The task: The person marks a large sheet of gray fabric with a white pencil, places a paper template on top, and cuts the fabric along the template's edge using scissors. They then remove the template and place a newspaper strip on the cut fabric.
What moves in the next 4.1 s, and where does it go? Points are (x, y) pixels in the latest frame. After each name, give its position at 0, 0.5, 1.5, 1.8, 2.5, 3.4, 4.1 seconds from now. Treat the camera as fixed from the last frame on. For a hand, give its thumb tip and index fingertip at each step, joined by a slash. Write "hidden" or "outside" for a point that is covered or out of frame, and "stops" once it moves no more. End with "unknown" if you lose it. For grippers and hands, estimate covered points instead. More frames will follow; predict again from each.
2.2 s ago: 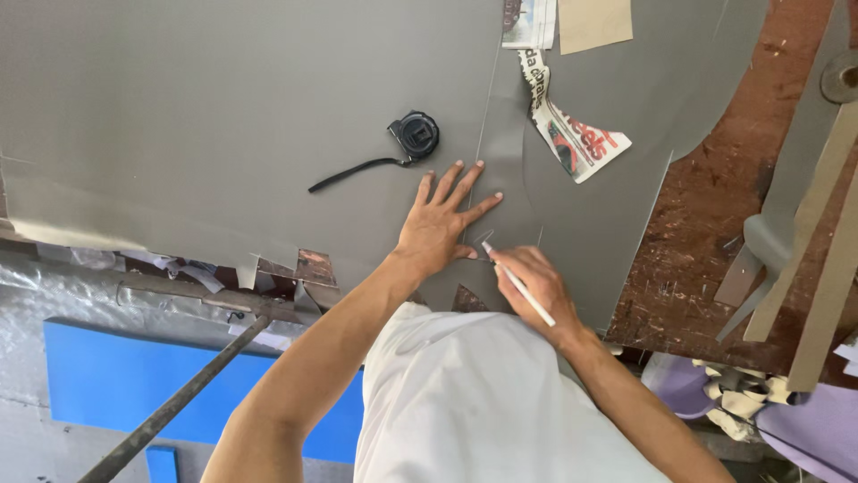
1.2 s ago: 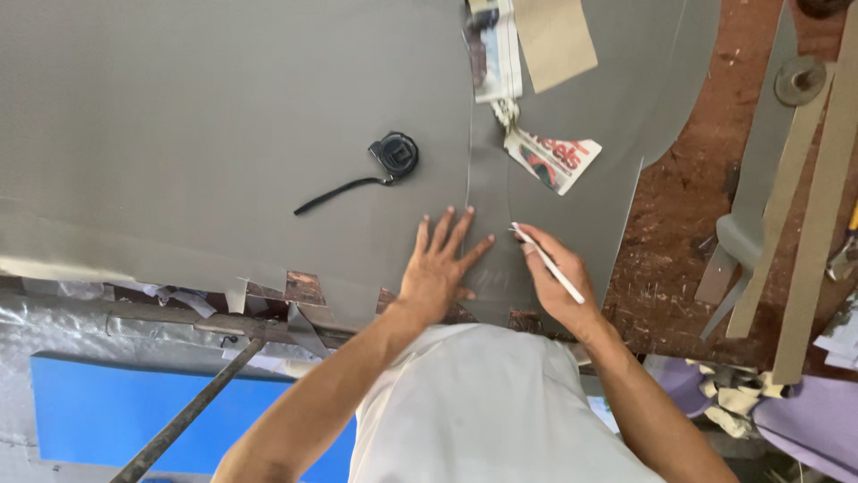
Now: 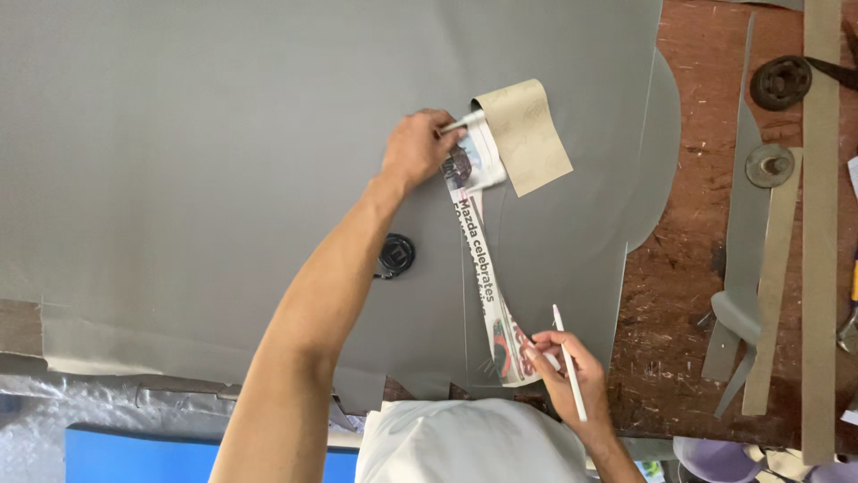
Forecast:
white pencil: (570, 364) (525, 347) (508, 311) (592, 279) (609, 257) (650, 279) outside
newspaper strip: (473, 235) (441, 193) (463, 52) (479, 88) (511, 95) (504, 85) outside
left hand: (466, 130)/(456, 124) (414, 107)/(406, 77) outside (450, 22)/outside (549, 255)/(552, 173) (469, 144)/(478, 87) (686, 215)/(706, 139)
right hand: (532, 352)/(536, 337) (493, 347)/(489, 335) (488, 324)/(474, 296) (561, 273)/(541, 252) (582, 244)/(570, 230) (623, 278)/(610, 271) outside

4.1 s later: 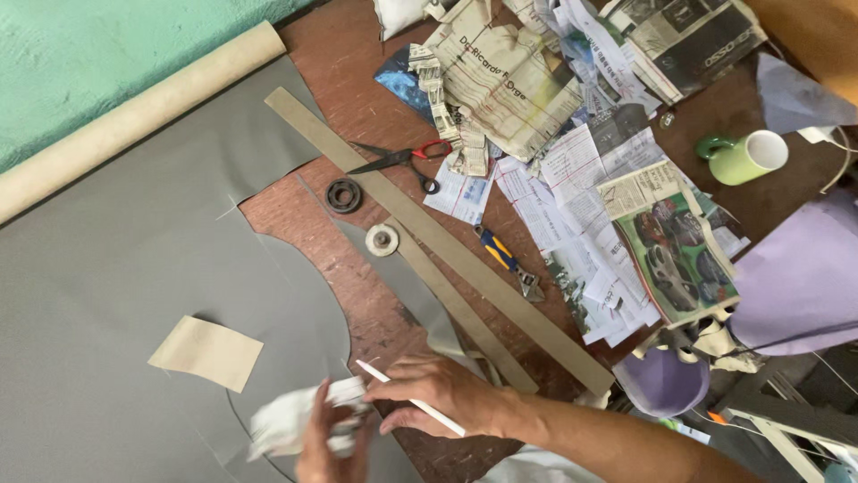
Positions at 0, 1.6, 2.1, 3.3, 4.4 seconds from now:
white pencil: (413, 400) hidden (423, 450) (441, 471) (442, 470)
beige and gray curved template: (205, 354) (221, 448) (335, 437) (339, 403) (320, 370)
left hand: (366, 422)/(320, 386) outside (370, 444)/(389, 422) (300, 373)/(247, 343) (300, 343)/(252, 283)

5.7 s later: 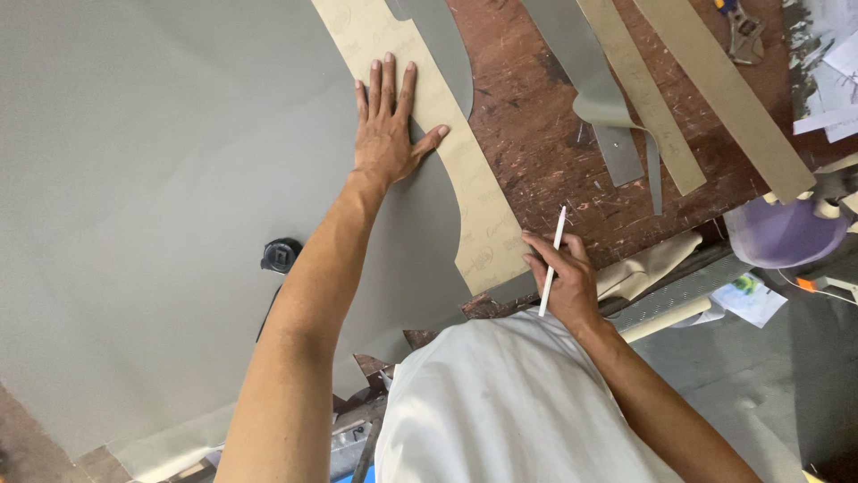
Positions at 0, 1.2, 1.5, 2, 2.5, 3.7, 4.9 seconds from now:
beige and gray curved template: (449, 141) (454, 156) (461, 164) (459, 168) (457, 161) (443, 148) (451, 160)
left hand: (455, 128)/(413, 57) (475, 186)/(451, 112) (479, 198)/(453, 124) (479, 198)/(452, 125) (472, 181)/(449, 117) (457, 163)/(419, 103) (463, 164)/(422, 101)

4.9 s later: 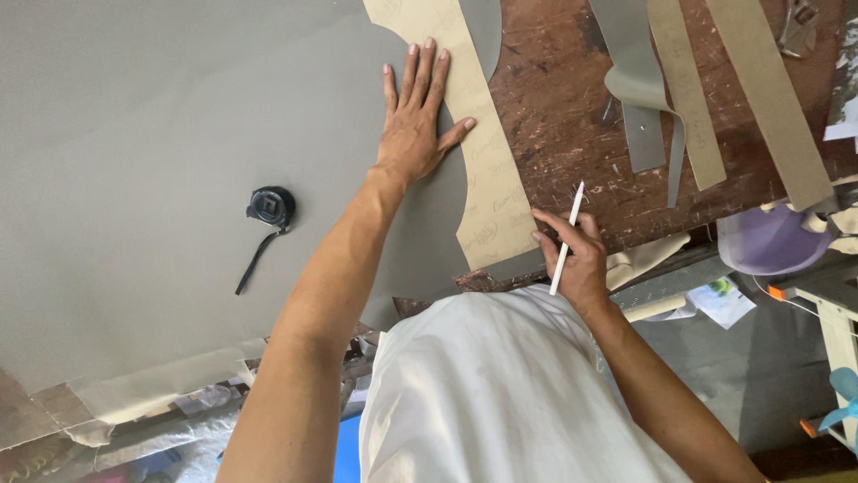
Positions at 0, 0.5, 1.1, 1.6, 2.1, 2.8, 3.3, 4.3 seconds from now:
white pencil: (567, 239) (567, 240) (641, 109) outside (535, 213) outside outside outside
beige and gray curved template: (472, 114) (472, 112) (471, 82) (472, 61) (467, 48) (501, 94) stops
round metal disc weight: hidden hidden outside outside (499, 212) stops
blue and yellow adjustable wrench: (799, 27) (799, 27) (799, 27) (799, 27) (799, 27) hidden hidden outside
left hand: (482, 121)/(447, 44) (484, 127)/(446, 48) (490, 160)/(446, 55) (497, 165)/(454, 62) (494, 159)/(452, 61) (484, 115)/(457, 50) (486, 116)/(458, 54) (472, 182)/(453, 156)
right hand: (534, 237)/(537, 211) (536, 238)/(539, 213) (594, 101)/(605, 68) outside (505, 217)/(498, 196) outside outside outside

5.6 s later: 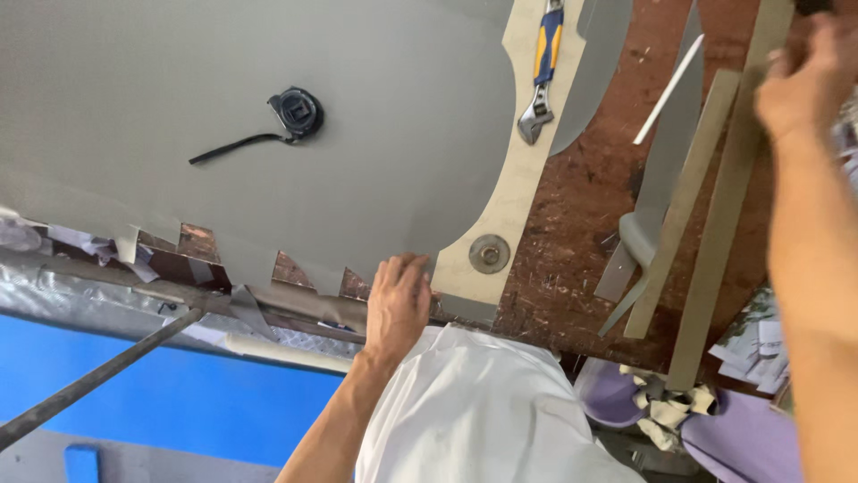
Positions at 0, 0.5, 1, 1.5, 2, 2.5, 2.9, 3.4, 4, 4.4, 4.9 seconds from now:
red and black scissors: hidden hidden hidden (594, 318) (592, 309) (590, 307) (584, 305) (571, 301) (547, 293) (539, 291) (538, 315)
left hand: (421, 281)/(424, 258) (449, 340)/(452, 327) (466, 325)/(466, 314) (478, 310)/(481, 329) (480, 310)/(476, 329) (481, 309)/(476, 326) (481, 310)/(476, 327) (481, 310)/(476, 327) (482, 309)/(475, 326) (482, 309)/(476, 327) (473, 349)/(476, 341)

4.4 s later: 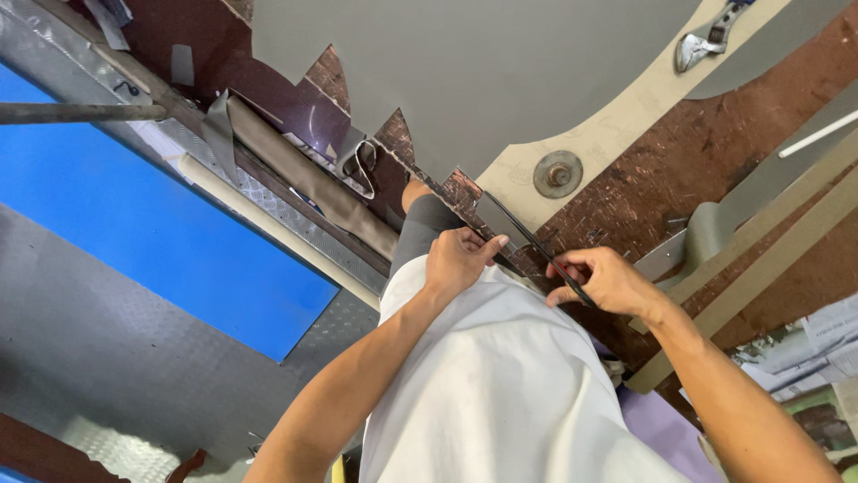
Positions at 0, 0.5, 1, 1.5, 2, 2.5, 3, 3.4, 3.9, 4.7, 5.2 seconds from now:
red and black scissors: (546, 255) (541, 274) (449, 287) (405, 261) (407, 256) (411, 253) (423, 243) (422, 239) (410, 193) (416, 188) (431, 191)
left hand: (506, 239)/(485, 255) (469, 276)/(474, 270) (494, 185)/(505, 193) (483, 184)/(485, 198) (483, 185)/(485, 201) (483, 172)/(492, 194) (497, 152)/(505, 190) (490, 171)/(498, 193) (439, 228)/(482, 209) (456, 234)/(475, 208) (459, 232)/(489, 213)
right hand: (547, 304)/(555, 284) (527, 308)/(539, 290) (424, 322)/(426, 306) (364, 279)/(376, 269) (361, 273)/(373, 267) (368, 265)/(382, 259) (383, 250)/(394, 247) (379, 247)/(393, 245) (352, 204)/(369, 191) (361, 190)/(368, 186) (379, 193)/(390, 188)

